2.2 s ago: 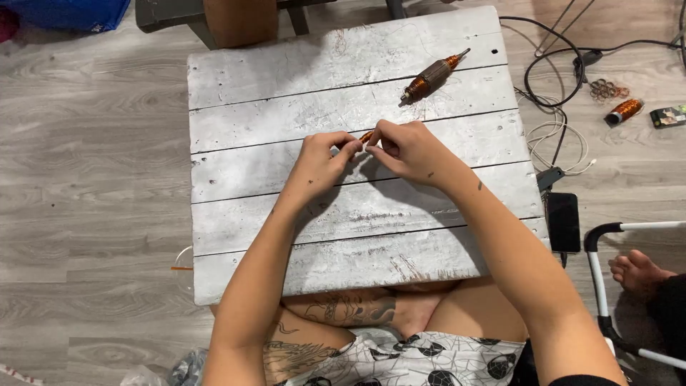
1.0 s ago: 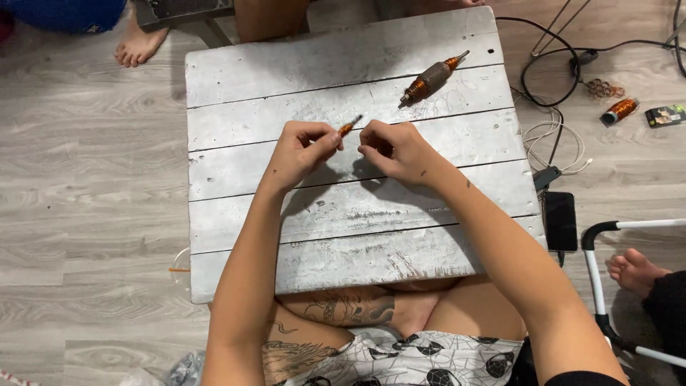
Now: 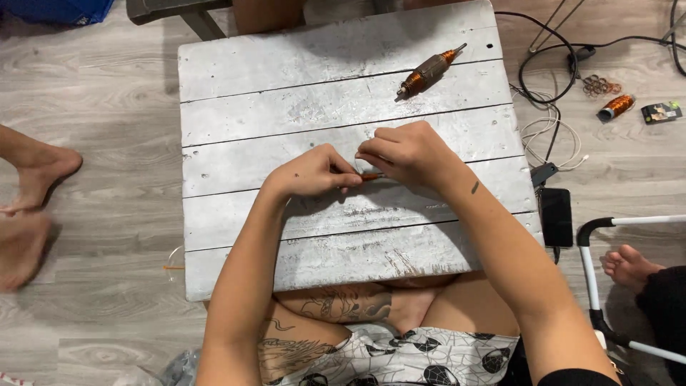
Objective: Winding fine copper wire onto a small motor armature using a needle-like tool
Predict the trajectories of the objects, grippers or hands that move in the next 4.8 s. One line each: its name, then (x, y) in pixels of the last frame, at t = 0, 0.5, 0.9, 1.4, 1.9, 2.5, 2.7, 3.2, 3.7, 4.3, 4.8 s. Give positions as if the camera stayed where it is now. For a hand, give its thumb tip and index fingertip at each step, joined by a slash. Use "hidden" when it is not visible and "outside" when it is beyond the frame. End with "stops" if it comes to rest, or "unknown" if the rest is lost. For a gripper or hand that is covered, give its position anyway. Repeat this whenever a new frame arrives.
slim metal rod wound with copper wire: (368, 177) (345, 136) (357, 160) (371, 189) (335, 131) (351, 131) (356, 131) (372, 177) (356, 144) (339, 123) (354, 139)
left hand: (354, 184)/(362, 187) (342, 142)/(335, 163) (352, 166)/(354, 178) (361, 193)/(366, 200) (332, 143)/(330, 156) (358, 165)/(362, 183) (344, 142)/(350, 159) (360, 180)/(362, 194) (346, 152)/(352, 163) (332, 134)/(337, 146) (348, 153)/(354, 164)
right hand: (363, 147)/(364, 150) (355, 159)/(363, 158) (359, 150)/(359, 149) (354, 153)/(358, 152) (354, 156)/(354, 155) (368, 149)/(372, 147) (366, 151)/(370, 150) (365, 145)/(367, 145) (370, 141)/(370, 144) (365, 150)/(363, 150) (363, 150)/(365, 148)

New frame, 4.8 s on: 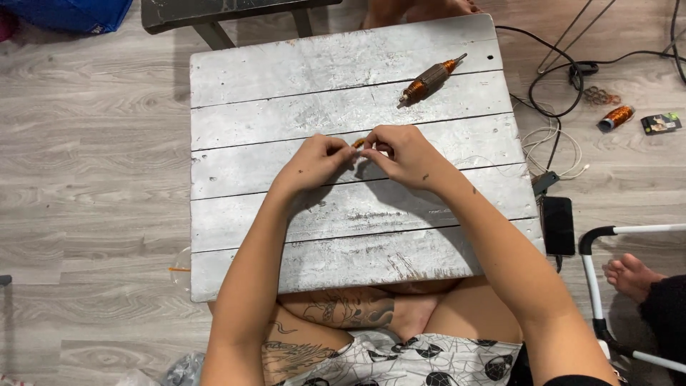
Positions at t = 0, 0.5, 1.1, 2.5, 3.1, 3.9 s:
slim metal rod wound with copper wire: (358, 143) (366, 170) (371, 178) (368, 169) (361, 144) (348, 124)
left hand: (352, 156)/(357, 168) (358, 177)/(358, 185) (360, 183)/(363, 193) (361, 174)/(364, 183) (356, 155)/(361, 166) (356, 134)/(359, 133)

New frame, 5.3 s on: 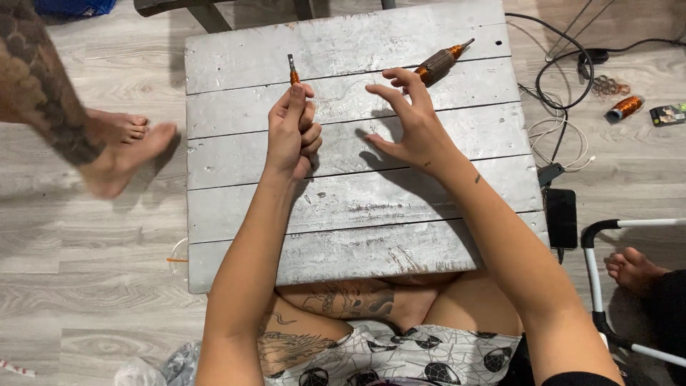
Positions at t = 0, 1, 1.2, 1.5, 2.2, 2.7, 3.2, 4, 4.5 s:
slim metal rod wound with copper wire: (295, 79) (189, 72) (205, 73) (235, 73) (288, 80) (221, 70) (166, 82) (110, 118) (104, 163)
left hand: (292, 87)/(308, 99) (186, 79)/(207, 79) (205, 79)/(225, 84) (237, 77)/(256, 86) (293, 84)/(303, 97) (220, 75)/(241, 81) (166, 85)/(184, 86) (110, 117)/(122, 111) (81, 164)/(94, 144)
right hand: (365, 136)/(368, 89) (395, 103)/(407, 125) (403, 99)/(397, 109) (391, 130)/(371, 75) (330, 142)/(329, 105) (360, 124)/(362, 126) (430, 67)/(427, 72) (594, 23)/(577, 23) (627, 70)/(618, 66)

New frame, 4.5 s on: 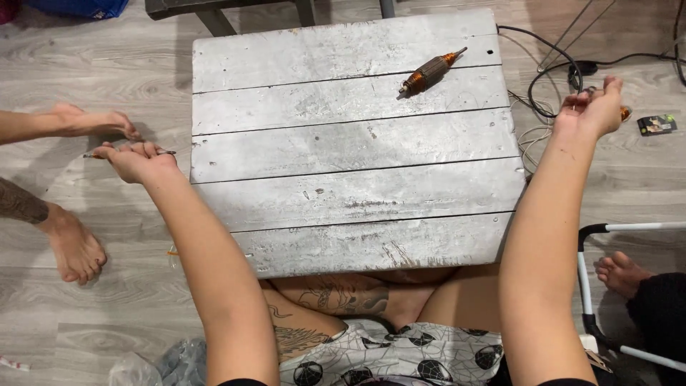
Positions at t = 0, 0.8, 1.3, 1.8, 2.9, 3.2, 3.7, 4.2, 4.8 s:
slim metal rod wound with copper wire: (111, 157) (189, 63) (345, 100) (365, 140) (350, 110) (346, 102) (356, 130) (365, 158) (345, 130)
left hand: (89, 157)/(102, 138) (190, 66)/(207, 73) (354, 106)/(356, 109) (351, 150)/(361, 155) (351, 157)/(356, 166) (339, 115)/(344, 117) (358, 155)/(362, 162) (351, 162)/(359, 169) (337, 135)/(342, 146)
right hand: (621, 80)/(612, 77) (564, 34)/(639, 12) (348, 130)/(349, 125) (362, 135)/(365, 135) (369, 139)/(369, 139) (364, 129)/(367, 128) (367, 136)/(367, 135) (368, 127)/(370, 127) (368, 131)/(366, 130)

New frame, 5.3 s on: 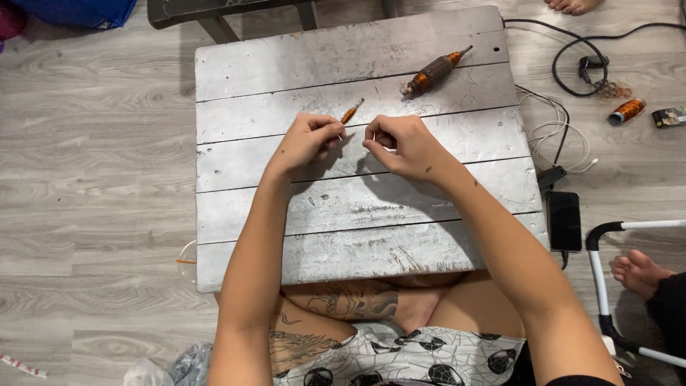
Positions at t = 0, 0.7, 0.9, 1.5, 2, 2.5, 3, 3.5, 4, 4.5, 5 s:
slim metal rod wound with copper wire: (347, 116) (375, 152) (357, 121) (361, 156) (363, 129) (379, 174) (364, 125) (376, 163) (357, 117) (363, 129) (369, 164)
left hand: (341, 128)/(345, 136) (366, 163)/(366, 175) (349, 133)/(354, 143) (349, 161)/(356, 169) (351, 138)/(354, 154) (365, 179)/(365, 194) (351, 135)/(360, 149) (363, 166)/(358, 185) (345, 128)/(351, 141) (356, 142)/(362, 157) (358, 173)/(363, 186)
right hand: (369, 143)/(371, 142) (379, 127)/(378, 127) (376, 136)/(377, 136) (377, 138)/(375, 134) (371, 149)/(379, 145) (381, 142)/(384, 140) (377, 146)/(377, 140) (384, 141)/(384, 139) (375, 142)/(377, 138) (381, 147)/(385, 146) (374, 141)/(375, 136)

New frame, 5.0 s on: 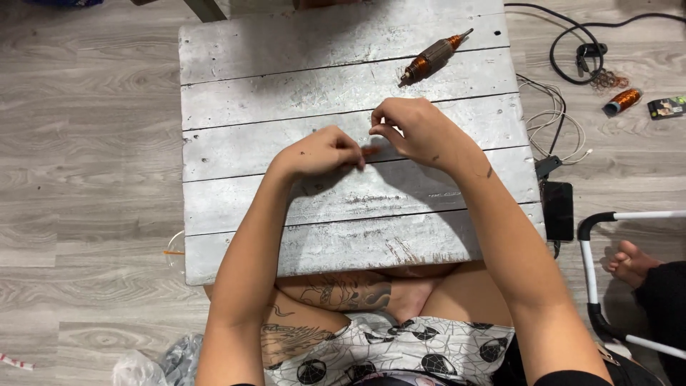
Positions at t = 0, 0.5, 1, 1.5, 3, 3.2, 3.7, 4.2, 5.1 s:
slim metal rod wound with copper wire: (369, 152) (366, 130) (352, 100) (334, 78) (346, 100) (353, 105) (363, 123) (355, 134) (365, 143)
left hand: (358, 161)/(362, 175) (354, 138)/(361, 150) (349, 113)/(359, 124) (337, 85)/(346, 96) (355, 103)/(354, 112) (363, 109)/(359, 115) (362, 133)/(355, 128) (354, 137)/(351, 142) (358, 152)/(358, 146)
right hand: (375, 128)/(377, 123) (377, 112)/(376, 114) (371, 114)/(373, 112) (375, 106)/(369, 105) (373, 132)/(360, 87) (366, 119)/(363, 110) (374, 119)/(370, 122) (363, 137)/(364, 133) (381, 114)/(377, 113)

